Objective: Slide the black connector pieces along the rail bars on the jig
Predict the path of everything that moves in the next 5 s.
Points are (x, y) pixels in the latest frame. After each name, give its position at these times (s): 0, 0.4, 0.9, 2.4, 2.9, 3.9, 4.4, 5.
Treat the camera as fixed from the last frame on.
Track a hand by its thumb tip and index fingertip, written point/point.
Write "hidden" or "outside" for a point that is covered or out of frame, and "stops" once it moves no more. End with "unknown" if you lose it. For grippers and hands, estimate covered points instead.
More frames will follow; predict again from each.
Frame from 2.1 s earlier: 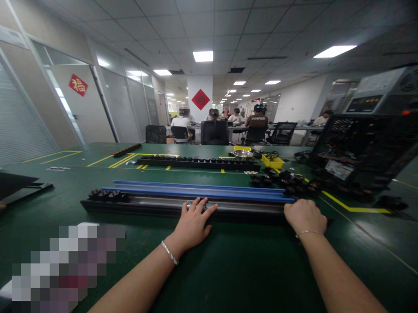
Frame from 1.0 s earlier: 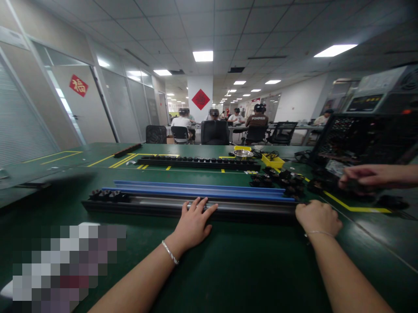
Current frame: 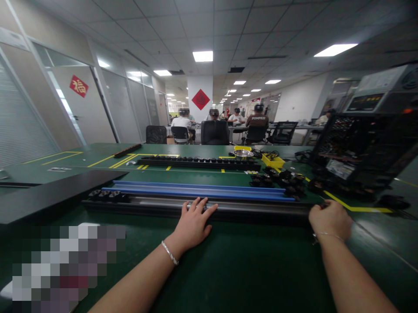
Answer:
black connector piece: (325, 205) (331, 207) (337, 208) hidden (348, 229) stops
black connector piece: (122, 197) (122, 197) (122, 197) (122, 197) (122, 197) (128, 196) (129, 196) (132, 195)
right hand: (319, 204)/(325, 203) (320, 205)/(328, 203) (326, 206)/(334, 203) unknown

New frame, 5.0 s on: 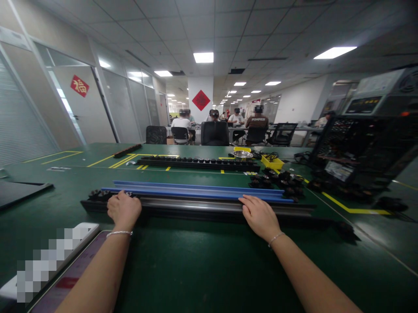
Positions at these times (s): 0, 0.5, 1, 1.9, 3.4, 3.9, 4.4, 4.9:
black connector piece: (131, 195) (132, 195) (134, 195) (140, 197) (148, 198) (152, 198) (154, 198) (156, 198)
left hand: (134, 197)/(123, 192) (135, 196)/(125, 194) (137, 196)/(127, 193) (143, 196)/(133, 192) (154, 196)/(142, 189) (157, 196)/(146, 189) (159, 197)/(148, 189) (161, 197)/(150, 189)

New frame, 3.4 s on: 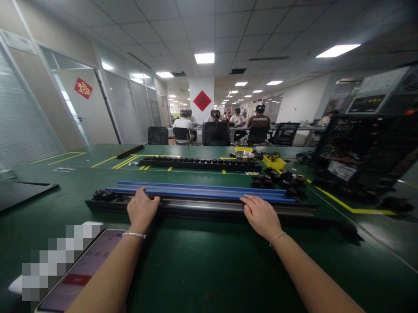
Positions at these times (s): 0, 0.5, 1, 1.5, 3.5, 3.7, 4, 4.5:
black connector piece: (151, 197) (154, 197) (156, 198) (159, 198) (169, 199) stops
left hand: (157, 196)/(145, 189) (160, 196)/(148, 189) (162, 196)/(150, 189) (164, 197)/(153, 189) (172, 198)/(168, 194) (173, 198)/(169, 194) stops

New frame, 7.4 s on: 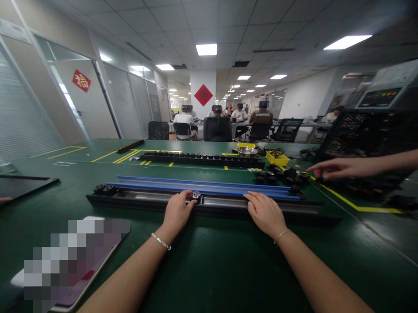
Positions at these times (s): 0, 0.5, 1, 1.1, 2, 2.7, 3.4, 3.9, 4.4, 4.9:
black connector piece: (196, 197) (200, 197) (203, 198) (204, 198) (210, 200) (214, 199) (216, 199) (219, 199) (221, 200) (222, 199)
left hand: (193, 200)/(192, 194) (196, 201)/(196, 197) (199, 204)/(199, 197) (200, 204)/(200, 197) (205, 211)/(206, 199) (208, 215)/(210, 198) (210, 219)/(212, 199) (210, 222)/(214, 199) (211, 223)/(216, 201) (212, 224)/(218, 203)

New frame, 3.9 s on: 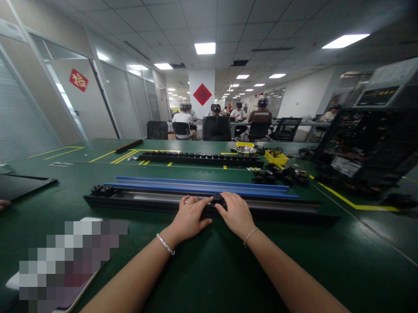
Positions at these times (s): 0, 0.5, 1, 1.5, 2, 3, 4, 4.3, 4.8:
black connector piece: (217, 199) (220, 200) (221, 198) (222, 199) (225, 199) (248, 201) (273, 201) (273, 201) (281, 202)
right hand: (218, 204)/(219, 195) (218, 202)/(221, 195) (219, 200)/(223, 193) (220, 201)/(223, 195) (224, 200)/(226, 197) (246, 200)/(249, 201) (269, 201)/(275, 202) (269, 200)/(277, 201) (276, 200)/(285, 201)

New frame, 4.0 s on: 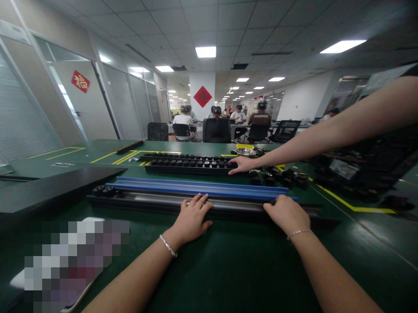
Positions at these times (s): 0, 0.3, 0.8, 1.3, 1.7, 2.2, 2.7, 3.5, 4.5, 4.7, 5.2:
black connector piece: (273, 203) (273, 202) (281, 203) hidden hidden hidden hidden hidden hidden hidden (333, 207)
right hand: (269, 202)/(275, 204) (268, 201)/(276, 202) (276, 202)/(285, 202) (287, 201)/(297, 204) (292, 202)/(303, 204) (293, 202)/(304, 204) (298, 202)/(310, 204) (311, 202)/(322, 207) (325, 203)/(332, 205) stops

